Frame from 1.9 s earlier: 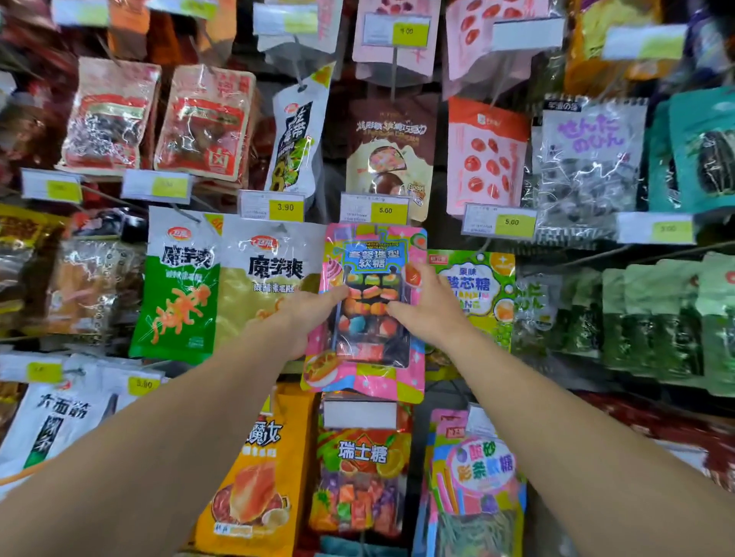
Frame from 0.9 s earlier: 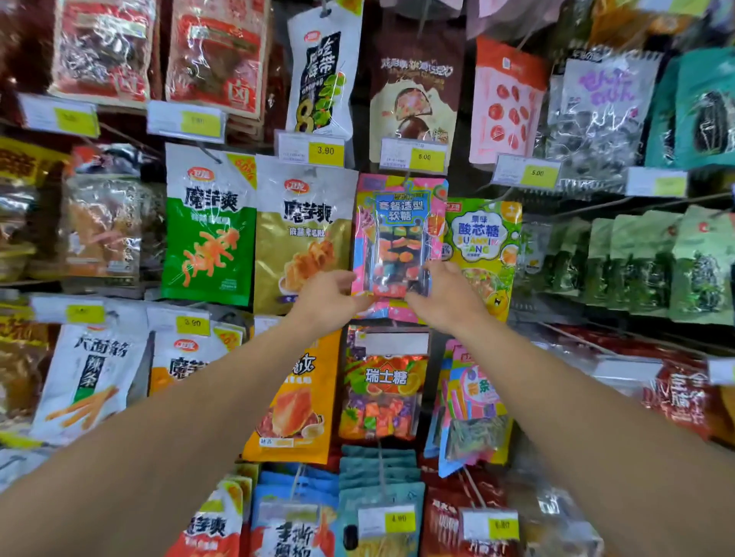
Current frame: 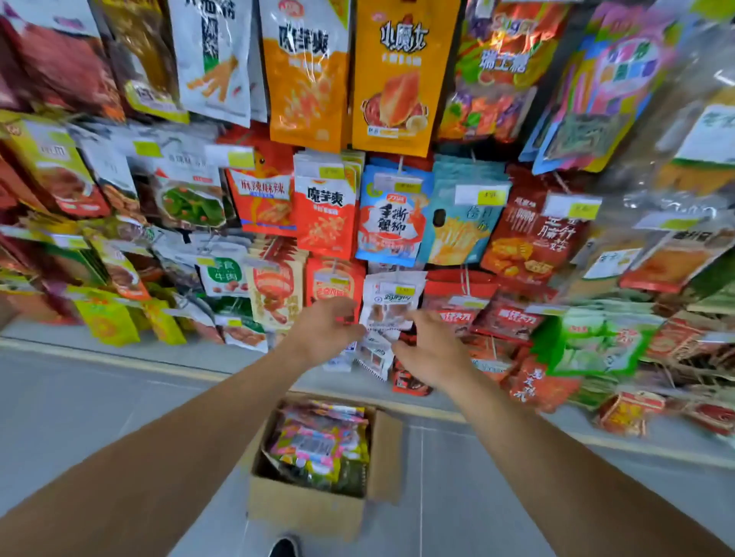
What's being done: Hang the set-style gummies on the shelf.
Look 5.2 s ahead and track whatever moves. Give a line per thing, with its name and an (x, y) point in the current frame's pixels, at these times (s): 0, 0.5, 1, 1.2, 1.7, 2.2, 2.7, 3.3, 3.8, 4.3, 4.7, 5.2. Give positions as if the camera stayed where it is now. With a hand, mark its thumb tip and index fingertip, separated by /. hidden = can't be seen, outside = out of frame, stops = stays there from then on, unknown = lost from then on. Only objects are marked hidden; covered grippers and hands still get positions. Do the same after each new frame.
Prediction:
pink set-style gummy pack: (308, 446) (308, 446) (308, 446) (302, 439) (307, 445) (294, 398) (272, 350) (294, 335) (427, 277) outside outside outside
left hand: (370, 329)/(360, 309) (281, 394)/(279, 385) (278, 422)/(276, 420) (284, 429)/(283, 429) (290, 437)/(291, 411) (290, 390)/(286, 390) (253, 330)/(255, 335) (299, 334)/(311, 339) (387, 231)/(390, 242) outside outside outside
right hand: (396, 339)/(406, 314) (314, 405)/(329, 403) (306, 433)/(314, 426) (312, 436)/(318, 423) (312, 421)/(311, 421) (298, 365)/(313, 354) (281, 356)/(289, 353) (287, 375)/(296, 342) (475, 279)/(494, 271) (577, 3)/(613, 9) outside outside

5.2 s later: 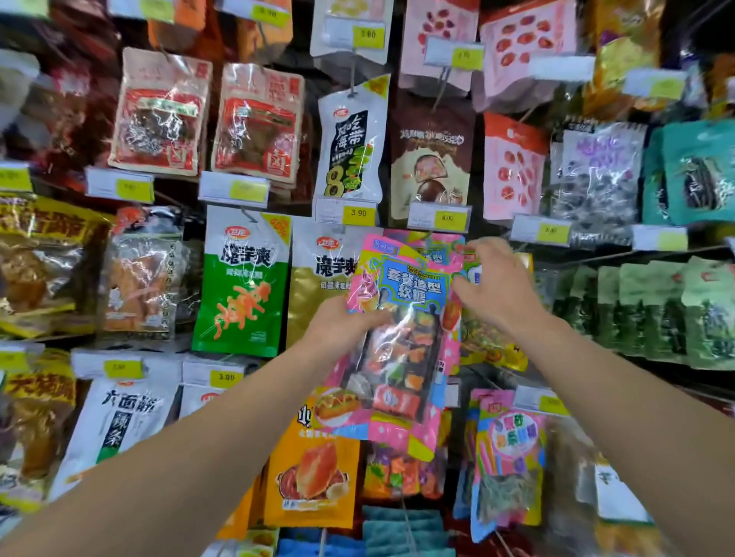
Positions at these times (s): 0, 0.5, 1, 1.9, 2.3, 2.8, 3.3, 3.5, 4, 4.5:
pink set-style gummy pack: (393, 345) (417, 313) (425, 328) (434, 307) (431, 310) (429, 303) (419, 297) (414, 290) hidden hidden
price tag holder with yellow 5.00 label: (439, 218) (441, 216) (447, 203) (443, 204) (440, 216) (440, 216) (440, 216) (440, 216) hidden hidden
left hand: (401, 311)/(379, 307) (411, 289)/(410, 280) (413, 301)/(410, 298) (418, 269)/(414, 274) (417, 275)/(402, 294) (398, 323)/(387, 299) (393, 340)/(375, 317) (369, 375)/(366, 349) outside outside
right hand: (456, 278)/(465, 250) (460, 225)/(458, 199) (473, 202)/(461, 197) (472, 205)/(460, 196) (454, 290)/(462, 258) (439, 323)/(453, 298) (429, 345)/(443, 318) (409, 385)/(421, 350) outside outside

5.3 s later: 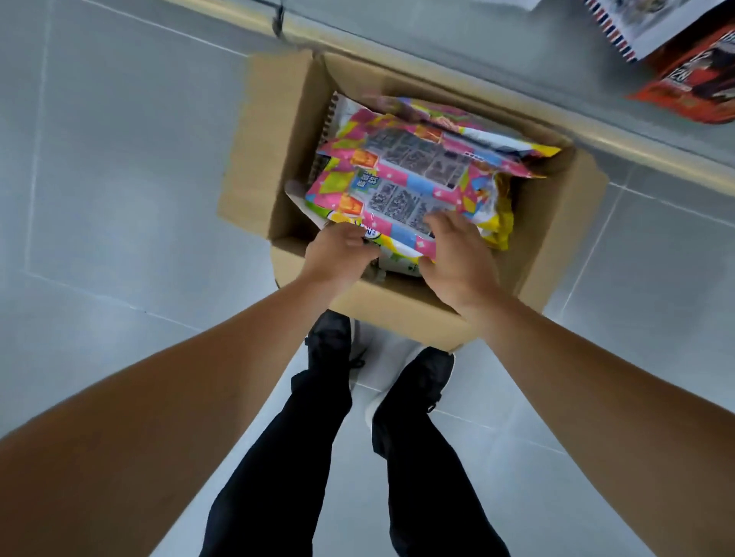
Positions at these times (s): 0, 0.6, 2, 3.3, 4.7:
pink set-style gummy pack: (385, 204) (380, 183) hidden hidden hidden
left hand: (383, 252)/(367, 246) (349, 198)/(358, 220) unknown
right hand: (424, 259)/(427, 222) (433, 229)/(423, 235) unknown

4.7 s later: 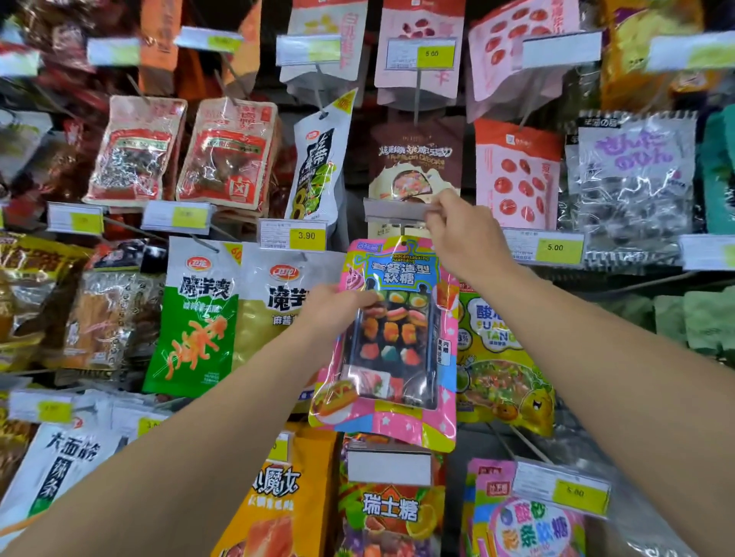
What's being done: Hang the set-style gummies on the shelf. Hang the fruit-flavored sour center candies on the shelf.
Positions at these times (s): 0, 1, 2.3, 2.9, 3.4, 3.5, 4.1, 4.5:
pink set-style gummy pack: (390, 342) (387, 345) (315, 352) stops
price tag holder with yellow 5.00 label: (400, 210) (399, 236) stops
left hand: (381, 295)/(375, 298) (367, 386)/(355, 370) (306, 512)/(308, 458) outside unknown
right hand: (433, 210)/(432, 212) (418, 347)/(456, 298) (354, 540)/(390, 464) unknown

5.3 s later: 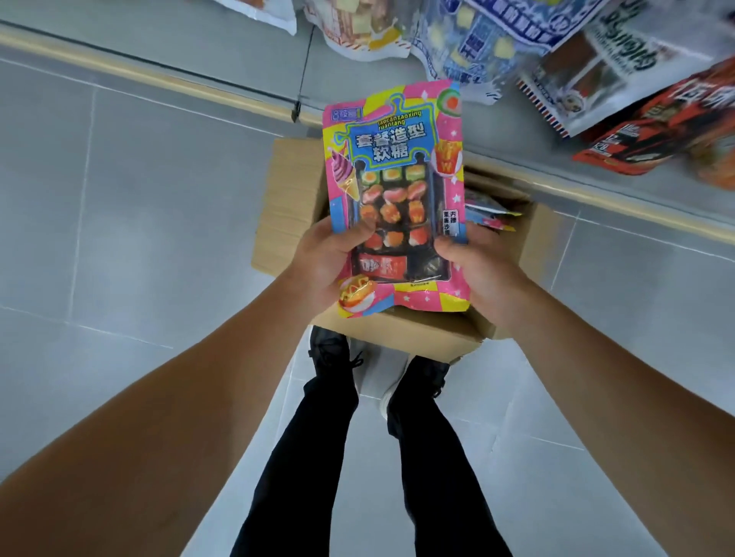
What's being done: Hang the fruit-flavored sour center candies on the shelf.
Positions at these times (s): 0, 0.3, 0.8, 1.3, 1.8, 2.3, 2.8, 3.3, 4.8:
pink set-style gummy pack: (396, 201) (435, 209) hidden hidden hidden hidden hidden hidden hidden
left hand: (378, 230)/(378, 225) (394, 251)/(385, 235) unknown
right hand: (430, 242)/(420, 233) (485, 295)/(474, 270) unknown

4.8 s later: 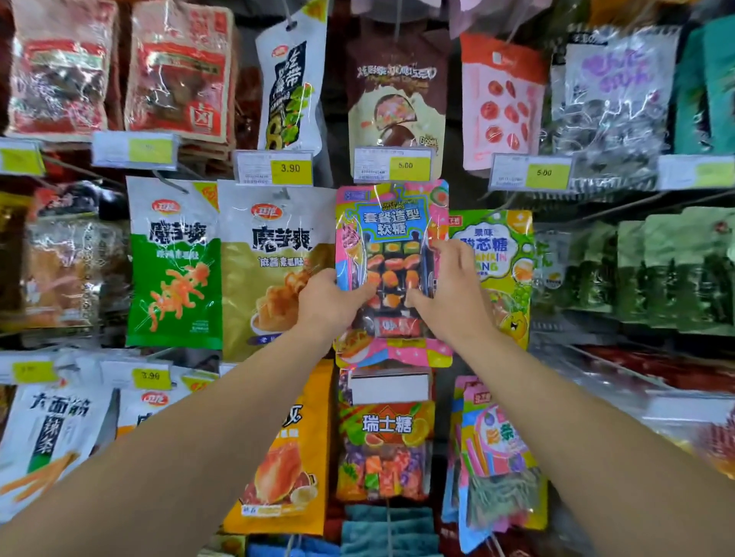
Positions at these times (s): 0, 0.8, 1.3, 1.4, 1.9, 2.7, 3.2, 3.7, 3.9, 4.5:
pink set-style gummy pack: (393, 273) (371, 275) (280, 341) (280, 341) hidden hidden hidden hidden hidden hidden
left hand: (372, 281)/(358, 285) (351, 322)/(320, 290) (234, 523)/(241, 475) outside outside outside outside outside outside outside
right hand: (409, 289)/(432, 245) (389, 323)/(406, 269) outside/(296, 490) outside outside outside outside outside outside outside

